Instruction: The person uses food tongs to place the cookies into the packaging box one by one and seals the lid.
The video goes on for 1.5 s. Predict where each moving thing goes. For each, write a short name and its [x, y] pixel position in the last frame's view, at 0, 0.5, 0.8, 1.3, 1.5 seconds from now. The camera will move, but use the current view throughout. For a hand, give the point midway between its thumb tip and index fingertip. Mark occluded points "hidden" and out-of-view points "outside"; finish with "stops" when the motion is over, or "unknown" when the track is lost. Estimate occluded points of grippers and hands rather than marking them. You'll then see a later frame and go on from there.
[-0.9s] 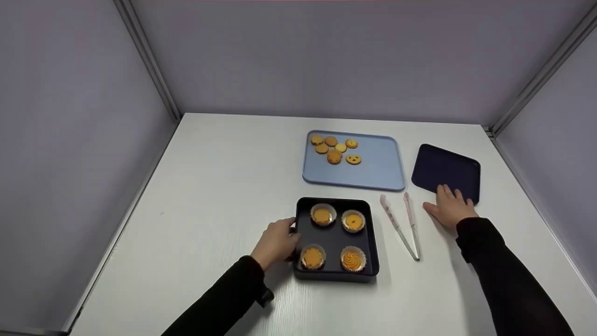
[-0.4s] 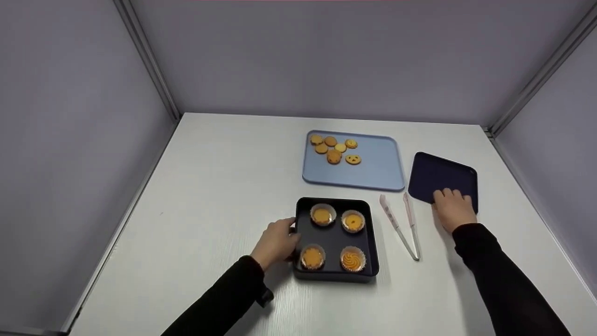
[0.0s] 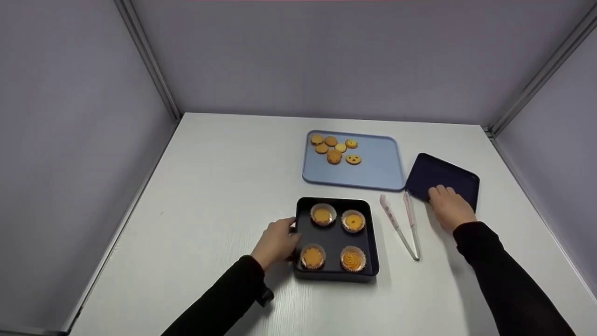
dark navy square lid: [442, 183] [453, 183] [457, 177] [432, 162] [415, 155]
left hand: [299, 228] [298, 227] [299, 227] [298, 224] [294, 210]
right hand: [433, 202] [437, 191] [436, 189] [429, 183] [416, 179]

